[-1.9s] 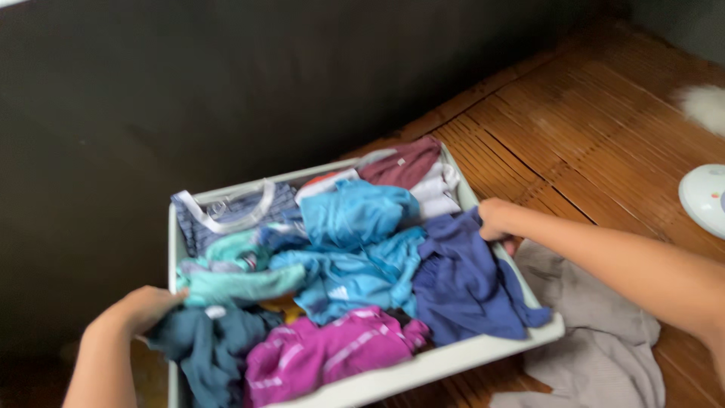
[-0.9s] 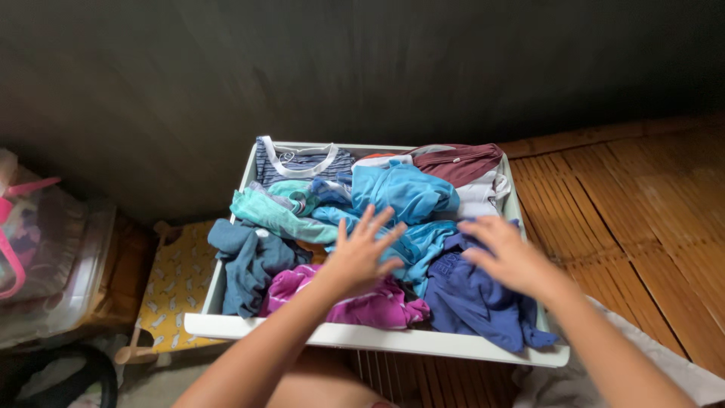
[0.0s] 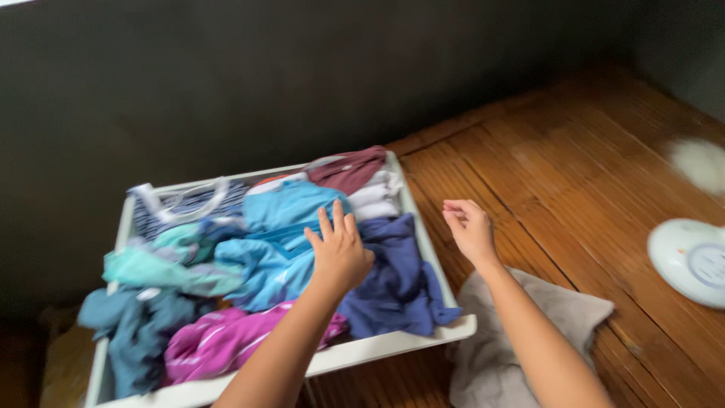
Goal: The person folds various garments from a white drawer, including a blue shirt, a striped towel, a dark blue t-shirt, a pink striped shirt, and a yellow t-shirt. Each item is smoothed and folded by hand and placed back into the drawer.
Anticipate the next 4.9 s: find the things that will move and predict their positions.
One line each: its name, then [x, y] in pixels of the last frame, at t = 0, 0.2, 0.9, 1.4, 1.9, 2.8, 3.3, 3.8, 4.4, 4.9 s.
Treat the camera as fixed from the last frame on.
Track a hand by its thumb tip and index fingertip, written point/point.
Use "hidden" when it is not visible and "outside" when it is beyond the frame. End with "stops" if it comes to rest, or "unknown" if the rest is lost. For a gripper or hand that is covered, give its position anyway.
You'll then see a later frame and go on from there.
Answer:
left hand: [363, 254]/[345, 219] [395, 242]/[378, 213] [425, 258]/[399, 234] [427, 258]/[400, 238] [424, 257]/[404, 201] [414, 260]/[402, 219] [413, 260]/[402, 218] [413, 260]/[401, 219] [410, 260]/[398, 220] [407, 260]/[394, 220]
right hand: [446, 213]/[446, 204] [500, 224]/[500, 216] outside [713, 281]/[715, 278] [720, 290]/[721, 287] [707, 286]/[710, 284] [721, 287]/[720, 280] outside [724, 290]/outside [722, 289]/[722, 286]

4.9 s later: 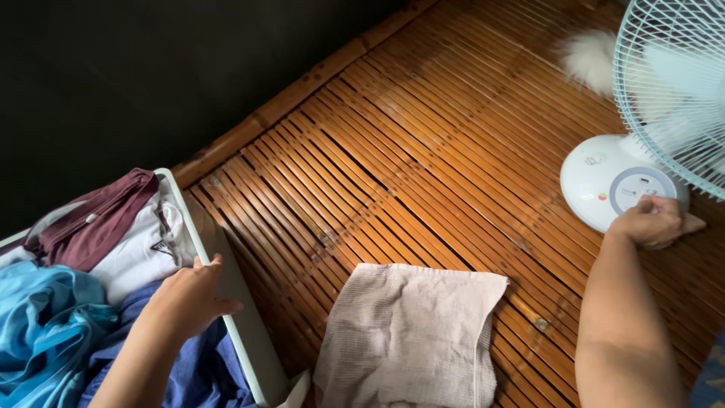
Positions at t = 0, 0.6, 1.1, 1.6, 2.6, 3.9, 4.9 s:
left hand: [236, 310]/[214, 255] [257, 305]/[237, 266] [242, 306]/[220, 263] [264, 307]/[245, 263] [265, 296]/[242, 254] outside outside
right hand: [647, 207]/[646, 205] [654, 202]/[679, 199] [651, 195]/[682, 201] [632, 191]/[658, 198] unknown

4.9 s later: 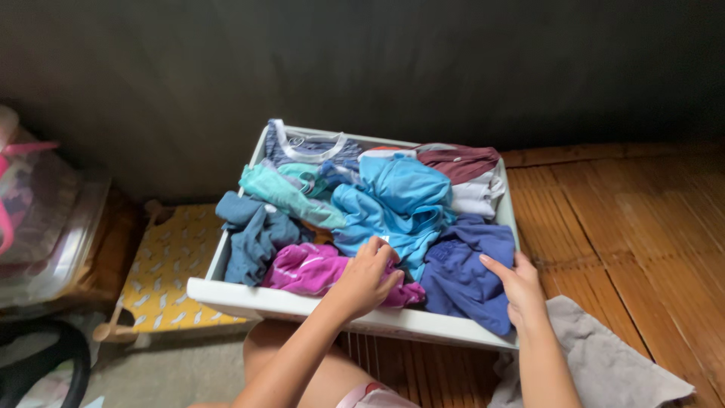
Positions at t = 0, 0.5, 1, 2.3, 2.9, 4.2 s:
dark blue t-shirt: [470, 272] [471, 188] [419, 181] [374, 119] [368, 205] [401, 211]
left hand: [401, 276]/[396, 260] [450, 227]/[438, 144] [382, 70]/[392, 81] [163, 27]/[127, 23] [244, 306]/[268, 290] [292, 182]/[303, 145]
right hand: [483, 260]/[490, 249] [492, 170]/[462, 128] [427, 154]/[414, 89] [551, 30]/[548, 9] [537, 180]/[523, 182] [371, 236]/[359, 222]

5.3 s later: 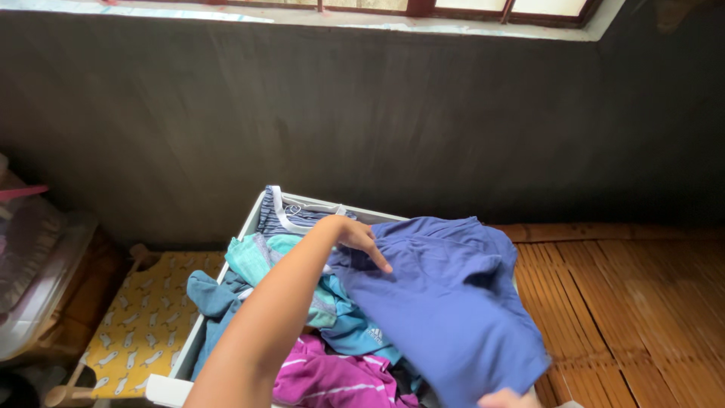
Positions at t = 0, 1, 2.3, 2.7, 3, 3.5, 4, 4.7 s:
dark blue t-shirt: [447, 300] [529, 234] [450, 260] [390, 228] [359, 57] [364, 296] [360, 314] [362, 308]
left hand: [387, 268]/[372, 244] [239, 199]/[397, 187] [169, 185]/[231, 172] [223, 50]/[245, 68] outside [272, 402]/[292, 375] outside/[282, 403] [360, 370]/[306, 319]
right hand: [524, 342]/[516, 335] outside outside [534, 78]/[524, 48] outside [475, 341]/[464, 309] [457, 341]/[457, 306] [407, 332]/[429, 290]

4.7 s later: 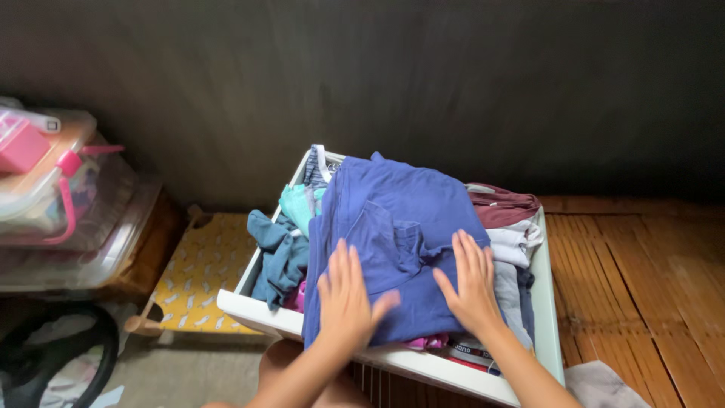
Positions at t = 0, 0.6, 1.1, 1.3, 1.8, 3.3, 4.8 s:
dark blue t-shirt: [397, 249] [402, 255] [396, 248] [398, 253] [399, 252] [394, 282] [409, 289]
left hand: [393, 301]/[347, 255] [347, 226]/[345, 227] [368, 259]/[358, 262] [351, 197]/[337, 192] [349, 176]/[338, 179] [307, 219]/[301, 225] [473, 286]/[453, 248]
right hand: [437, 274]/[458, 236] [422, 248]/[422, 246] [452, 237]/[446, 235] [449, 193]/[460, 184] [445, 176]/[453, 165] [471, 220]/[486, 222] [495, 301]/[488, 253]

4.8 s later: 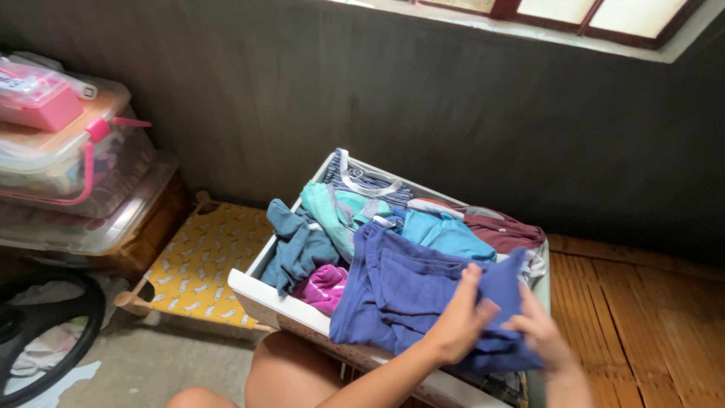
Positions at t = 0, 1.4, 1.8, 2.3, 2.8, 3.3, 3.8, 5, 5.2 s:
dark blue t-shirt: [428, 297] [426, 294] [401, 307] [416, 304] [633, 322] [589, 348] [604, 347] stops
teal and gray striped towel: [340, 213] [340, 213] [340, 213] [340, 213] [340, 213] [340, 213] [340, 213] [407, 210] [443, 242]
left hand: [494, 303]/[475, 264] [468, 285]/[446, 263] [383, 285]/[377, 267] [385, 289]/[375, 263] [436, 289]/[434, 258] [449, 309]/[452, 276] [446, 301]/[453, 286] [374, 208]/[368, 165] [380, 218]/[379, 193]
right hand: [510, 322]/[507, 274] [454, 332]/[495, 265] [416, 313]/[421, 286] [407, 316]/[417, 287] [626, 337]/[622, 329] [567, 365]/[603, 360] [466, 279]/[494, 226] [450, 179]/[441, 165] [479, 167]/[469, 158]

